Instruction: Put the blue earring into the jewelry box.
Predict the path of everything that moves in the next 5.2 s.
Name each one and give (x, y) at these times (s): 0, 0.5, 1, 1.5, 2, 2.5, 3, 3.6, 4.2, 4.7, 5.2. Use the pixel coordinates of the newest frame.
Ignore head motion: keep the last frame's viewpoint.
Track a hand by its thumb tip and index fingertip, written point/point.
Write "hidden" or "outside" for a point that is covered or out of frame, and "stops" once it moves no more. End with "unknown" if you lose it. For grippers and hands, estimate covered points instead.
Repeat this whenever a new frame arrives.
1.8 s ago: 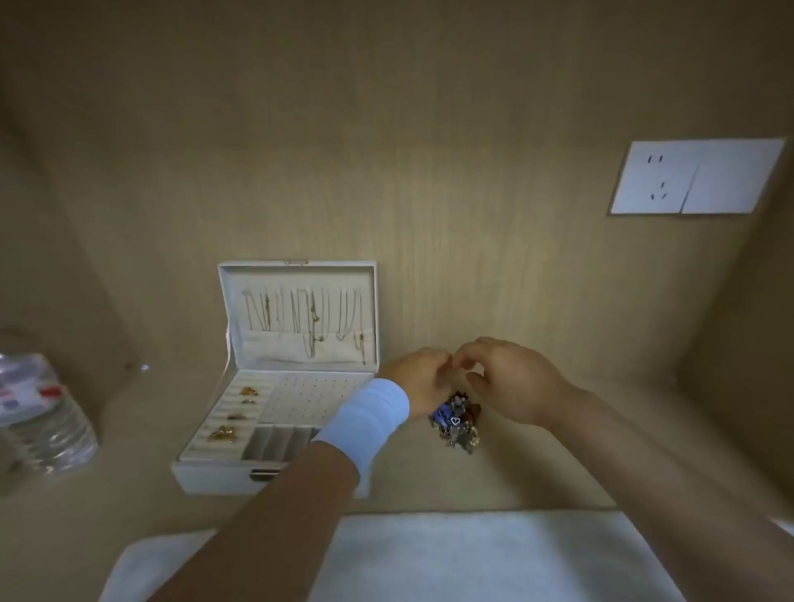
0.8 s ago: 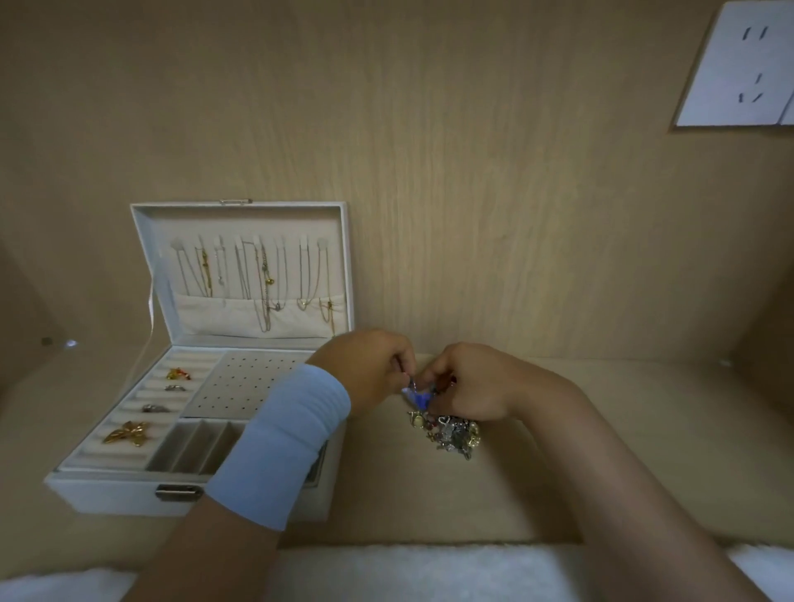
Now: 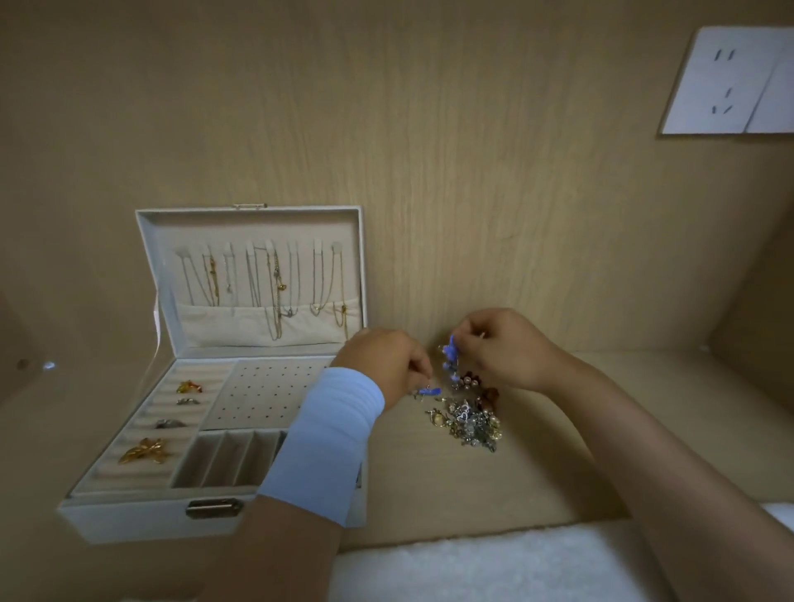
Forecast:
blue beaded earring: (427, 392) (424, 403) (424, 403) (424, 403) (432, 397) (436, 400) (446, 377) (448, 351) (431, 374) stops
blue beaded earring: (450, 354) (446, 332) (409, 389) (424, 423) (423, 424) (416, 418) (427, 388) (412, 384) (420, 372) (416, 372) (411, 372)
left hand: (427, 374)/(431, 373) (448, 334)/(447, 311) (404, 378)/(408, 378) (416, 402)/(413, 398) (423, 410)/(438, 384) (414, 394)/(427, 383) (428, 389)/(425, 385) (415, 365)/(424, 350) (419, 370)/(417, 351) (496, 425)/(472, 379) (535, 424)/(522, 390)
right hand: (459, 335)/(458, 351) (441, 317)/(437, 326) (436, 391)/(439, 392) (463, 403)/(469, 403) (463, 391)/(456, 397) (439, 375)/(443, 383) (445, 381)/(449, 376) (461, 351)/(451, 351) (440, 366)/(429, 369) (508, 383)/(478, 385) (537, 400)/(524, 400)

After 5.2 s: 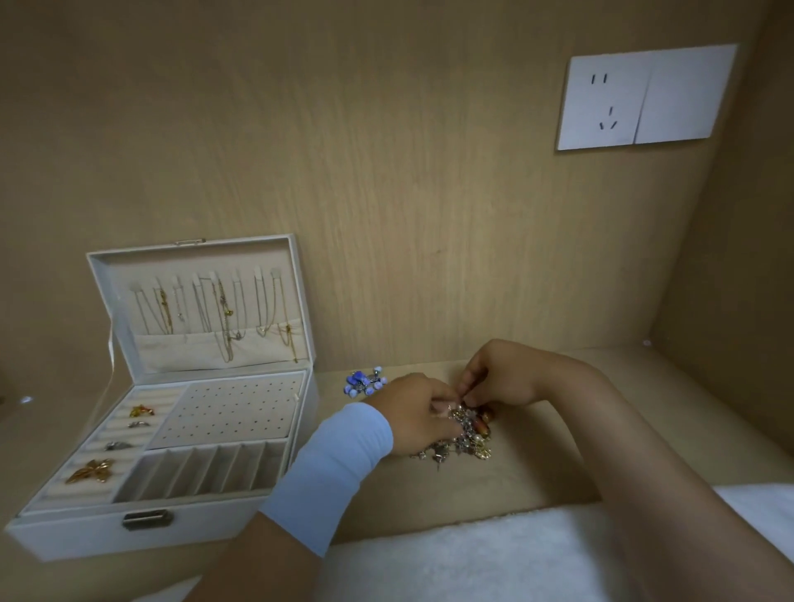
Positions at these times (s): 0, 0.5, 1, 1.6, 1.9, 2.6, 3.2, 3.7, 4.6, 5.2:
amber drop earring: (483, 426) (483, 426) (483, 426) (442, 389) (439, 374) (416, 350) (378, 337) (370, 352) (355, 344) (350, 327)
amber drop earring: hidden hidden hidden (453, 349) (446, 330) (444, 350) (431, 342) (423, 335) (404, 329) (404, 321)
left hand: (462, 425)/(457, 394) (422, 410)/(434, 398) (425, 405)/(447, 394) (455, 365)/(452, 348) (441, 345)/(447, 333) (419, 342)/(412, 339) (396, 337)/(401, 326) (394, 349)/(407, 339) (391, 329)/(400, 334) (385, 317)/(393, 323)
right hand: (472, 403)/(460, 403) (502, 415)/(485, 403) (490, 421)/(480, 408) (455, 340)/(450, 341) (448, 359)/(436, 346) (450, 356)/(440, 353) (436, 352)/(419, 329) (430, 328)/(410, 330) (405, 334)/(404, 340) (406, 324)/(403, 334)

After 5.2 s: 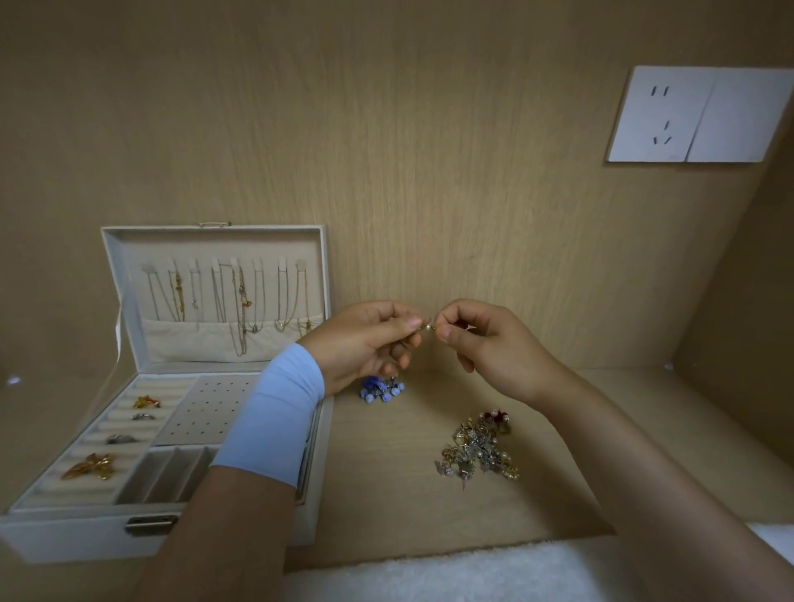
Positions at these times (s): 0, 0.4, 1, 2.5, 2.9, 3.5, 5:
amber drop earring: (421, 329) (424, 330) (424, 324) (434, 384) (434, 376) hidden hidden
amber drop earring: (438, 326) (443, 324) (448, 323) (457, 380) (450, 384) hidden hidden
dark red pearl earrings: (496, 418) (496, 418) (496, 418) (496, 418) (496, 418) (506, 415) (492, 384)
left hand: (419, 320)/(426, 328) (429, 313)/(434, 331) (430, 306)/(441, 328) (431, 383)/(437, 366) (437, 385)/(437, 372) (505, 412)/(499, 411) (483, 387)/(485, 382)
right hand: (438, 329)/(438, 340) (439, 321)/(436, 337) (440, 316)/(434, 323) (447, 364)/(439, 372) (436, 367)/(444, 375) (512, 426)/(500, 414) (498, 384)/(490, 381)

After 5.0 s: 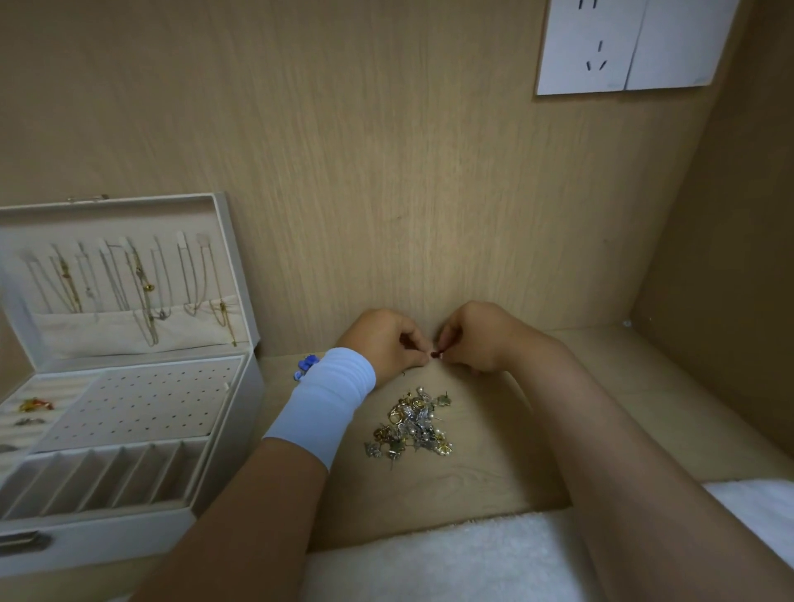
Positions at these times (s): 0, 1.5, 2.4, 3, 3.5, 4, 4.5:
gold hoop earring: hidden hidden hidden hidden (408, 388) (357, 329) (341, 333)
left hand: (426, 359)/(427, 354) (374, 366)/(387, 366) (389, 402)/(397, 396) (368, 404)/(383, 400) (396, 405)/(399, 403) (350, 331)/(354, 341) (343, 328)/(338, 344)
right hand: (443, 354)/(436, 352) (411, 376)/(397, 378) (432, 413)/(430, 401) (419, 411)/(417, 396) (417, 376)/(407, 376) (353, 324)/(358, 327) (335, 324)/(338, 328)

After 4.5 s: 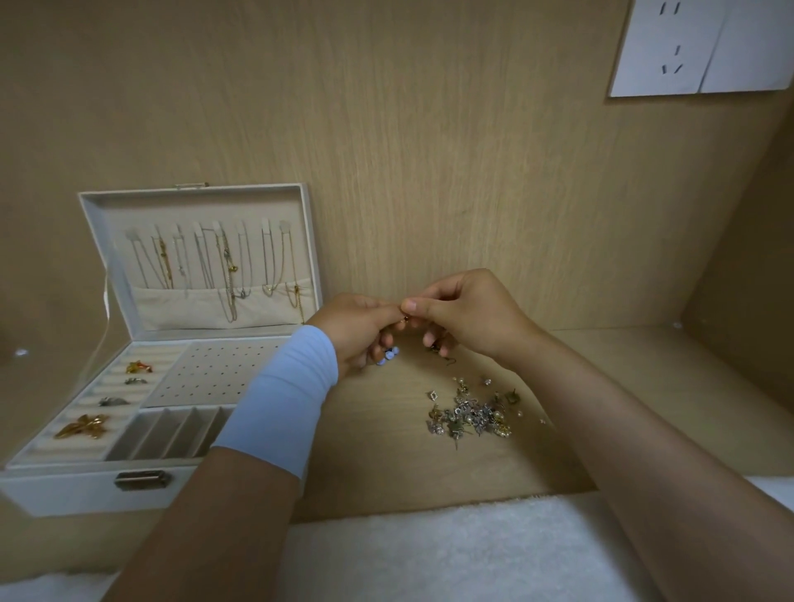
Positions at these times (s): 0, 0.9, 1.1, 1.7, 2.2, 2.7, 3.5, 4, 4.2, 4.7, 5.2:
gold hoop earring: (403, 318) (382, 389) (378, 390) (386, 388) hidden hidden hidden (389, 389) stops
gold hoop earring: (408, 318) (403, 382) (401, 384) (391, 388) hidden hidden hidden hidden hidden (391, 388) (391, 388)
left hand: (407, 314)/(403, 328) (383, 379)/(387, 371) (371, 359)/(376, 363) (385, 384)/(382, 371) (447, 380)/(451, 371) (449, 365)/(462, 355) (482, 370)/(494, 368) (468, 352)/(482, 348) (485, 359)/(487, 343) (459, 359)/(463, 347) (463, 399)/(472, 392)
right hand: (404, 308)/(405, 312) (402, 380)/(400, 376) (395, 378)/(390, 379) (393, 388)/(391, 379) (483, 363)/(470, 362) (486, 386)/(475, 380) (521, 375)/(512, 367) (512, 394)/(507, 387) (500, 352)/(496, 356) (484, 374)/(475, 372) (476, 400)/(471, 390)

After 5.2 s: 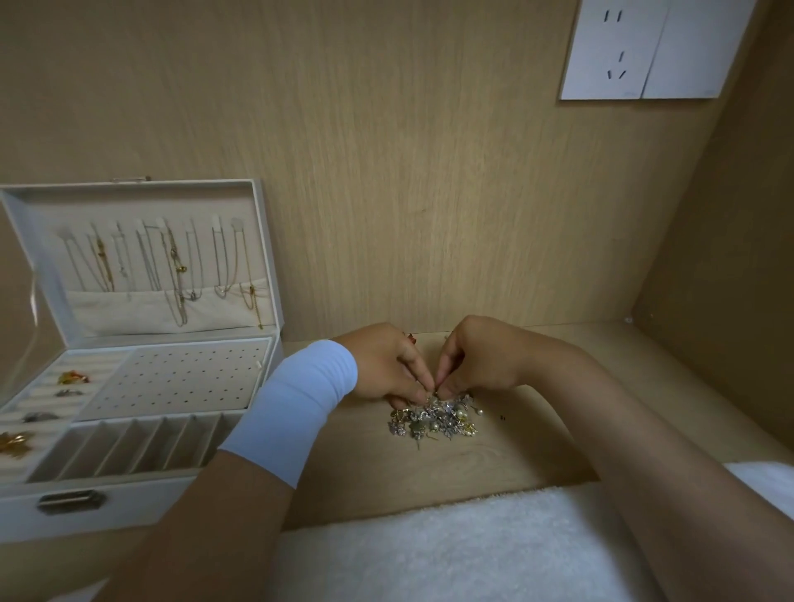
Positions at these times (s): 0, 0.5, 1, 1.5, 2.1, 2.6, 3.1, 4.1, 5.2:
small gold earring: (429, 396) (373, 373) (332, 419) (363, 431) stops
small gold earring: (437, 393) (424, 372) (357, 413) (370, 434) stops
left hand: (425, 398)/(433, 391) (376, 389)/(381, 369) (334, 417)/(335, 412) (333, 420)/(342, 408) (398, 392)/(409, 386) (417, 383)/(428, 381) (437, 386)/(431, 376) (429, 387)/(433, 392) (452, 329)/(446, 330)
right hand: (438, 399)/(433, 389) (437, 377)/(422, 375) (357, 426)/(352, 415) (365, 410)/(344, 419) (446, 374)/(431, 375) (437, 398)/(426, 393) (440, 377)/(435, 383) (441, 386)/(441, 385) (452, 344)/(445, 336)

